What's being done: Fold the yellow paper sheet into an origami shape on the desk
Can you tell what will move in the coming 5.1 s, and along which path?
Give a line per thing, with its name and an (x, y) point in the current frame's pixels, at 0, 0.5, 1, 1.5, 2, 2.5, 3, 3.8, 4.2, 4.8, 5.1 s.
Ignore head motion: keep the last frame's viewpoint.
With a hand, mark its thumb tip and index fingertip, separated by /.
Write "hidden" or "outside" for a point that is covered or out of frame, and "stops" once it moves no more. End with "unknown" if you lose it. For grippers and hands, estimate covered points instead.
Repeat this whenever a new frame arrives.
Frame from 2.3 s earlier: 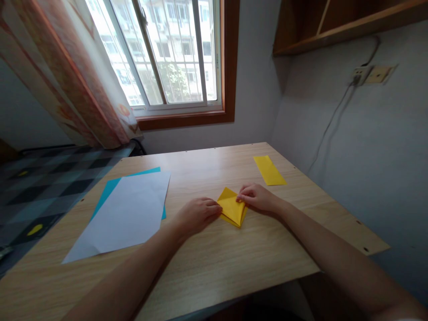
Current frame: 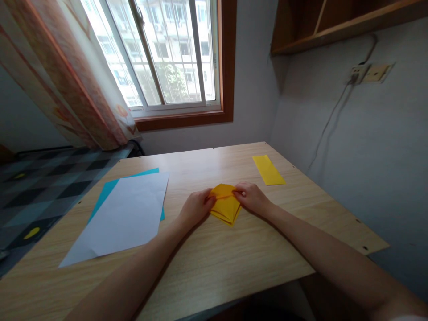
left hand: (214, 198)/(216, 199) (210, 201)/(219, 191) (210, 200)/(218, 188) (209, 199)/(215, 188) (209, 198)/(214, 187) (214, 195)/(214, 199) (216, 196)/(219, 199) (218, 205)/(220, 197) (219, 201)/(220, 198) (218, 202)/(219, 199) (217, 198)/(220, 188)
right hand: (235, 192)/(235, 197) (237, 192)/(236, 197) (238, 194)/(229, 186) (237, 190)/(229, 185) (238, 196)/(235, 199) (233, 198)/(232, 198) (232, 200)/(235, 202) (228, 201)/(230, 198) (227, 200)/(229, 199) (231, 198)/(229, 199) (231, 196)/(229, 199)

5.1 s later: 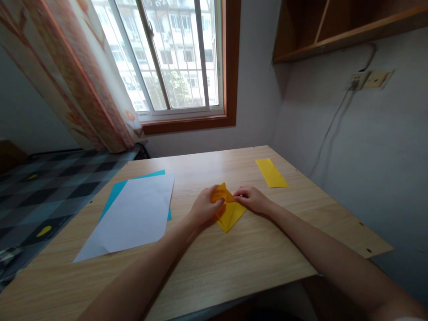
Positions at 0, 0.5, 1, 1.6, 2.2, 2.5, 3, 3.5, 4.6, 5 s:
folded yellow origami paper: (227, 209) (226, 215) (226, 218) (226, 221) (227, 221) (227, 221) (227, 219) (228, 219) (225, 219) (224, 218)
left hand: (221, 200)/(224, 190) (224, 193)/(225, 192) (223, 190)/(224, 191) (222, 191)/(224, 192) (224, 193)/(222, 190) (225, 193)/(221, 191) (221, 187)/(221, 186) (227, 190)/(224, 189) (224, 186)/(224, 194) (210, 177)/(218, 182)
right hand: (235, 198)/(233, 200) (233, 202)/(233, 206) (233, 203)/(232, 207) (229, 199)/(235, 210) (229, 202)/(237, 211) (229, 202)/(237, 210) (226, 201)/(236, 209) (226, 199)/(234, 208) (228, 207)/(233, 211) (227, 207)/(232, 211)

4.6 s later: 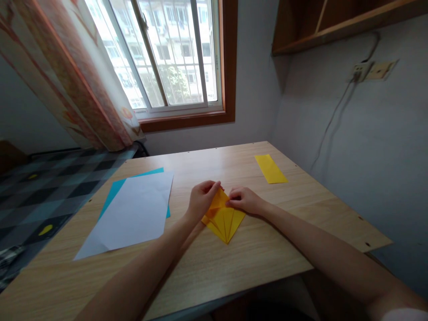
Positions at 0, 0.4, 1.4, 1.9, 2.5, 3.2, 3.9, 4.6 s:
folded yellow origami paper: (223, 216) (223, 214) (225, 214) (225, 216) (225, 216) (224, 215) (224, 214) (229, 201)
left hand: (222, 182)/(222, 191) (208, 174)/(216, 179) (227, 197)/(225, 196) (226, 196)/(224, 198) (222, 187)/(220, 195) (221, 187)/(219, 193) (222, 190)/(223, 191) (211, 200)/(218, 198)
right hand: (226, 204)/(232, 208) (226, 204)/(231, 208) (227, 202)/(230, 206) (226, 202)/(229, 205) (226, 203)/(229, 205) (229, 201)/(231, 202) (232, 201)/(233, 201) (239, 194)/(241, 196)

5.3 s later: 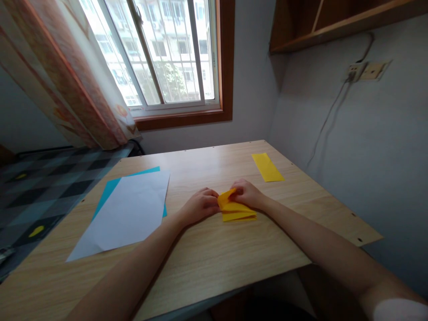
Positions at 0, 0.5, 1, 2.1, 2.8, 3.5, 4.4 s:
folded yellow origami paper: (233, 207) (235, 210) (233, 209) (230, 207) (229, 209) (230, 214) (230, 218)
right hand: (230, 198)/(229, 198) (229, 200)/(229, 201) (228, 199)/(232, 201) (229, 199)/(225, 199) (227, 198)/(227, 200) (228, 204)/(229, 206) (226, 207)/(230, 209)

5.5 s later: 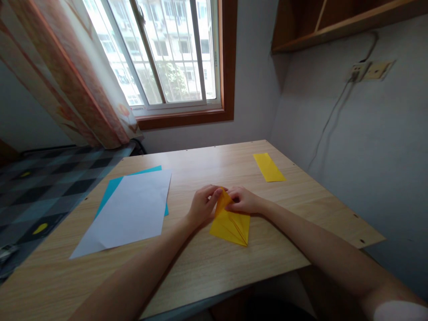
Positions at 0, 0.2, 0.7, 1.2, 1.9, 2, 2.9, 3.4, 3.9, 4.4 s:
left hand: (222, 190)/(226, 193) (222, 189)/(226, 191) (222, 189)/(224, 192) (221, 188)/(224, 193) (223, 192)/(218, 204) (222, 191)/(217, 204) (220, 189)/(221, 195) stops

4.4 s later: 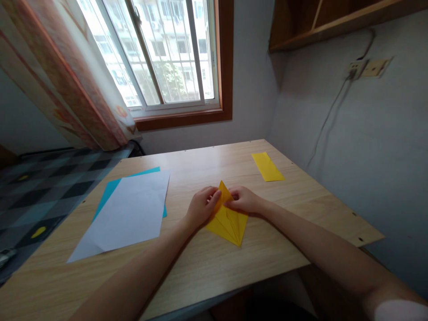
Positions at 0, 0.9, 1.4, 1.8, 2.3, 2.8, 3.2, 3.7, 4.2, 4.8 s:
folded yellow origami paper: (227, 217) (229, 214) (231, 212) (230, 208) (231, 206) (232, 203) (231, 205) (228, 202) stops
left hand: (219, 191)/(221, 197) (222, 193)/(217, 204) (223, 196)/(219, 203) (222, 193)/(221, 202) (224, 196)/(221, 203) (220, 196)/(219, 200) (221, 200)/(220, 202) (213, 195)/(215, 192) (222, 204)/(222, 205) (223, 208)/(222, 204)
right hand: (227, 205)/(227, 207) (226, 199)/(229, 204) (228, 197)/(229, 201) (229, 192)/(230, 197) (229, 191)/(235, 196) (230, 188)/(233, 193) (232, 195)/(230, 197) (234, 194)/(235, 197) stops

